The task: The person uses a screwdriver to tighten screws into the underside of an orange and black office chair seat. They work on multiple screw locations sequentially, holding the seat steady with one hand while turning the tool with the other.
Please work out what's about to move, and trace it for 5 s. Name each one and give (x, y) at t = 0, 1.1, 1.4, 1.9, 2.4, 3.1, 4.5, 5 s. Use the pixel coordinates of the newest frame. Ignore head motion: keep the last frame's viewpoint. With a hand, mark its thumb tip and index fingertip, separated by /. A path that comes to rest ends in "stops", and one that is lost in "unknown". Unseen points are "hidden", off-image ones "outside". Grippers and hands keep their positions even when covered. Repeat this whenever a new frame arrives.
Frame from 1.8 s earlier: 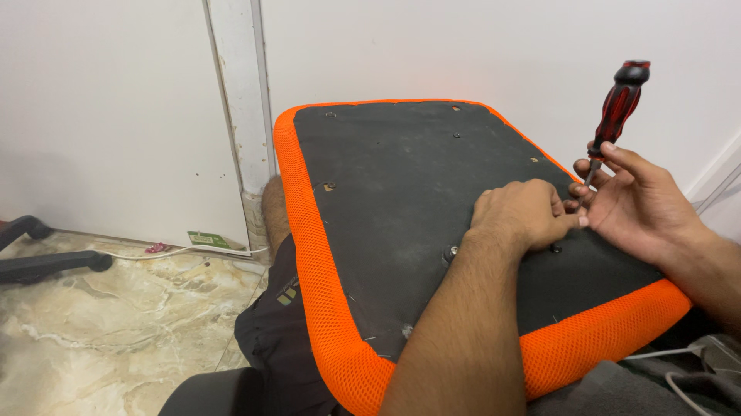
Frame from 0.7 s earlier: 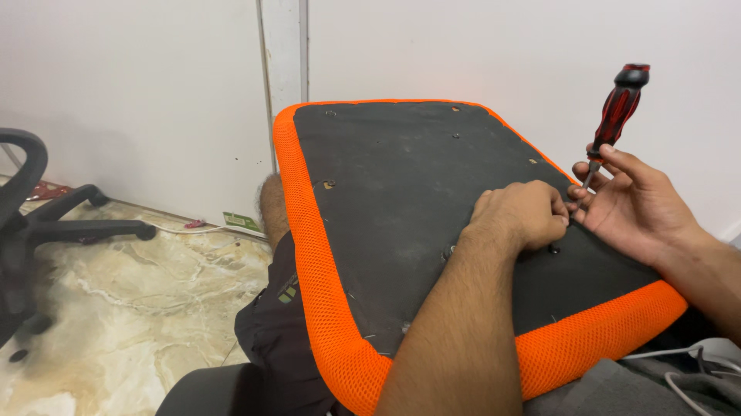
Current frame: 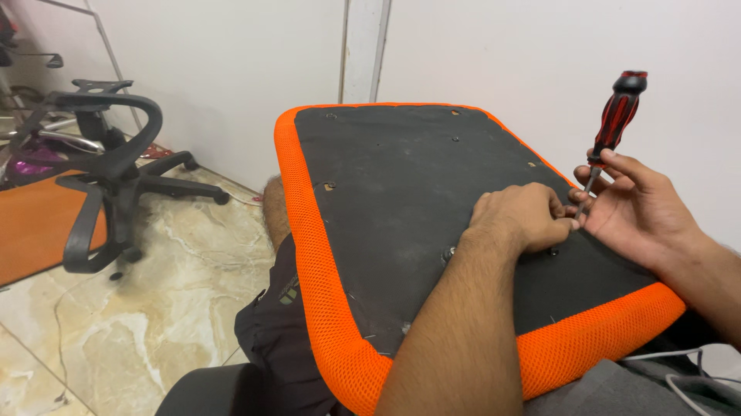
red and black screwdriver: (611, 127) (576, 127) (577, 127) (583, 126) (594, 122) (580, 127) (577, 121) (584, 118)
orange and black chair seat: (440, 222) (417, 227) (421, 227) (426, 223) (435, 214) (427, 217) (410, 229) (417, 232)
left hand: (572, 229)/(555, 222) (542, 228)/(527, 226) (544, 227)/(530, 223) (548, 226)/(531, 227) (557, 223)/(542, 216) (533, 219)/(537, 213) (522, 219)/(516, 215) (532, 222)/(528, 216)
right hand: (606, 152)/(596, 161) (568, 147)/(565, 160) (570, 150)/(560, 160) (576, 149)/(567, 158) (591, 140)/(578, 149) (583, 142)/(571, 154) (575, 134)/(562, 142) (581, 139)/(560, 141)

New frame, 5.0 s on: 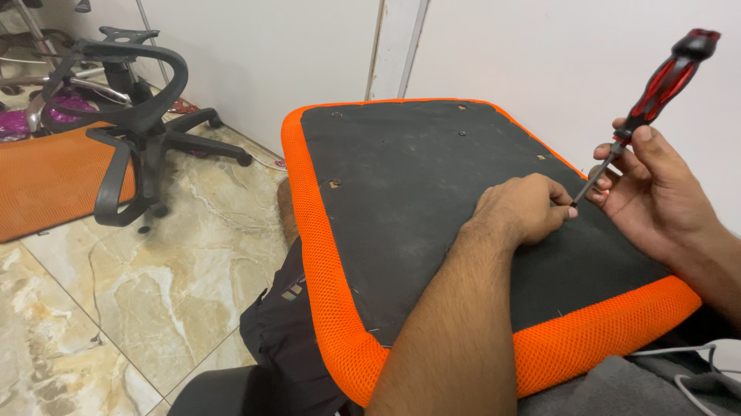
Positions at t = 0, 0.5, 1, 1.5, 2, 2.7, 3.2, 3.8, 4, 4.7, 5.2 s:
red and black screwdriver: (647, 106) (649, 105) (657, 109) (647, 104) (629, 102) (618, 87) (608, 89) (611, 86) (610, 83) (612, 75) (606, 75)
orange and black chair seat: (447, 217) (448, 218) (448, 217) (447, 217) (434, 218) (427, 221) (426, 220) (423, 220) (426, 221) stops
left hand: (573, 215)/(568, 209) (585, 215)/(569, 206) (584, 219)/(564, 218) (581, 219)/(562, 215) (575, 219)/(552, 215) (563, 206)/(545, 201) (559, 205)/(541, 199) (558, 204)/(539, 203) (563, 202)/(541, 199) (568, 196)/(543, 197) (568, 196)/(543, 193)
right hand: (641, 129)/(615, 131) (641, 130)/(613, 142) (654, 127)/(624, 146) (650, 130)/(623, 153) (633, 129)/(599, 136) (625, 112)/(587, 125) (614, 113)/(580, 127) (616, 112)/(582, 122) (615, 107)/(582, 120) (616, 102)/(580, 113) (611, 99)/(576, 110)

